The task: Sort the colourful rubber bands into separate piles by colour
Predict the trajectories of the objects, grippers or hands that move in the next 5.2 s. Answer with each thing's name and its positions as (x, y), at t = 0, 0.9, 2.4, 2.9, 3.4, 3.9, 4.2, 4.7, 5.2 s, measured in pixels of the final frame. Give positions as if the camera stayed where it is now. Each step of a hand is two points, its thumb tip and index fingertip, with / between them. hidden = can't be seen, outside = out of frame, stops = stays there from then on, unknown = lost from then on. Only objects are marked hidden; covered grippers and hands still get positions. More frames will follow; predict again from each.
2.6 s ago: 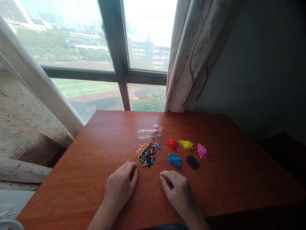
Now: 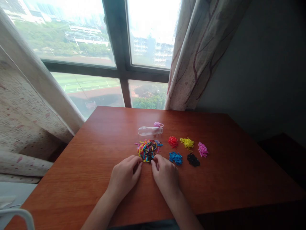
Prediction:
black rubber band: (152, 159) (153, 159) (194, 161) hidden hidden hidden hidden hidden hidden
blue rubber band: hidden hidden hidden hidden hidden hidden hidden (167, 156) (175, 154)
left hand: (141, 164)/(142, 164) (141, 164)/(142, 165) (140, 164)/(142, 164) (141, 164)/(142, 165) (145, 162)/(146, 162) (151, 157)/(151, 160) (152, 156)/(151, 159) (164, 157)/(166, 158) (172, 151)/(173, 156)
right hand: (154, 162)/(154, 161) (156, 162)/(155, 163) (196, 163)/(196, 162) (168, 169)/(164, 170) (164, 170)/(160, 173) stops

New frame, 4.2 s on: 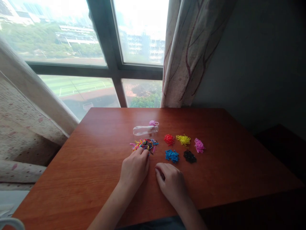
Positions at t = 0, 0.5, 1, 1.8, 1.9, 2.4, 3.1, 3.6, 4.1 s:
blue rubber band: hidden (163, 155) (170, 153) hidden hidden hidden hidden hidden hidden
black rubber band: hidden hidden hidden hidden hidden hidden (146, 164) (148, 168) (153, 169)
left hand: (148, 155)/(147, 159) (160, 156)/(161, 157) (167, 150)/(169, 154) (138, 161)/(140, 162) (135, 162)/(138, 163) (136, 164)/(139, 163) stops
right hand: (160, 170)/(156, 171) (161, 169)/(158, 173) (160, 169)/(157, 173) (159, 169)/(155, 170) (159, 169)/(154, 170) (145, 161)/(146, 157) (151, 165)/(148, 168) (154, 169)/(150, 171) (160, 172)/(157, 174)

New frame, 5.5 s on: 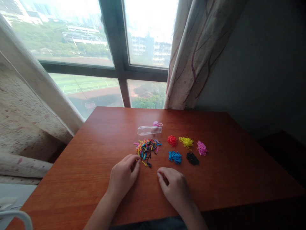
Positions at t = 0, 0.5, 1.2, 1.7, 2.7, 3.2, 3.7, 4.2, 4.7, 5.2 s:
yellow rubber band: (144, 164) (144, 164) (144, 164) (144, 164) (149, 168) (149, 168) (149, 167) (146, 169) (148, 165) (170, 159)
right hand: (162, 174)/(158, 176) (156, 169)/(151, 164) (156, 169)/(151, 167) (156, 169)/(151, 167) (154, 172)/(150, 169) (154, 170)/(151, 171) (154, 171)/(152, 173) (152, 171)/(152, 173) (152, 169)/(152, 171) (173, 160)/(172, 162)

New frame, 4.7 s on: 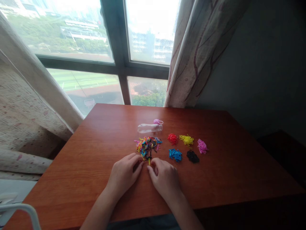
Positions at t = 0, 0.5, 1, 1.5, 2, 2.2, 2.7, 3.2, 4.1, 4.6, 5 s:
yellow rubber band: (149, 162) (172, 156) (192, 139) hidden hidden hidden hidden hidden hidden hidden hidden
black rubber band: hidden hidden hidden hidden (164, 156) (185, 154) (191, 150) hidden hidden hidden hidden
left hand: (141, 163)/(142, 164) (141, 163)/(141, 165) (140, 164)/(141, 165) (140, 163)/(141, 164) (160, 157)/(162, 158) (181, 154)/(182, 154) (185, 152)/(188, 150) (147, 161)/(151, 163) (140, 150)/(143, 144) (145, 157)/(147, 156) (136, 146)/(137, 141)
right hand: (152, 166)/(152, 168) (173, 158)/(172, 160) (194, 141)/(193, 142) (180, 158)/(176, 158) (162, 175)/(158, 178) (162, 175)/(160, 180) (163, 175)/(160, 179) (161, 173)/(157, 174) (156, 149)/(158, 139) (154, 158)/(151, 149) (160, 152)/(164, 142)

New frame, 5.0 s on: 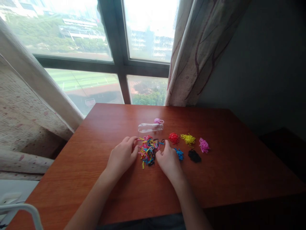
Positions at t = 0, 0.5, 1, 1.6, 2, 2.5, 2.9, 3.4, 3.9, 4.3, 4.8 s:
black rubber band: hidden hidden hidden hidden hidden hidden (156, 165) (158, 165) (166, 163) (201, 158) hidden
left hand: (137, 146)/(138, 141) (143, 148)/(147, 146) (143, 141)/(148, 137) (142, 147)/(147, 144) (138, 166)/(136, 169) (144, 168)/(144, 171) (143, 169)/(146, 168) stops
right hand: (161, 152)/(165, 142) (157, 158)/(154, 148) (158, 152)/(161, 141) (158, 158)/(155, 145) (159, 169)/(156, 166) (159, 167)/(157, 170) (159, 166)/(158, 170) (161, 167)/(160, 170) (172, 166)/(168, 168) (204, 159)/(204, 161) (201, 161)/(200, 162)

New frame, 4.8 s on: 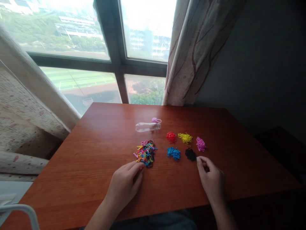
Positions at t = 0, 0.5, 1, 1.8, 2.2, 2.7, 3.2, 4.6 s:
blue rubber band: hidden hidden (146, 164) (155, 159) (170, 151) hidden hidden hidden
left hand: (141, 171)/(145, 168) (141, 171)/(145, 168) (143, 168)/(145, 167) (150, 162)/(151, 163) (170, 152)/(169, 154) (150, 159)/(150, 161) (141, 170)/(142, 170) (141, 170)/(142, 172)
right hand: (198, 160)/(197, 160) (163, 167)/(159, 169) (158, 168)/(153, 169) (157, 170)/(154, 172) (160, 173)/(158, 177) (158, 171)/(154, 174) (158, 169)/(153, 169) (157, 169)/(155, 173)

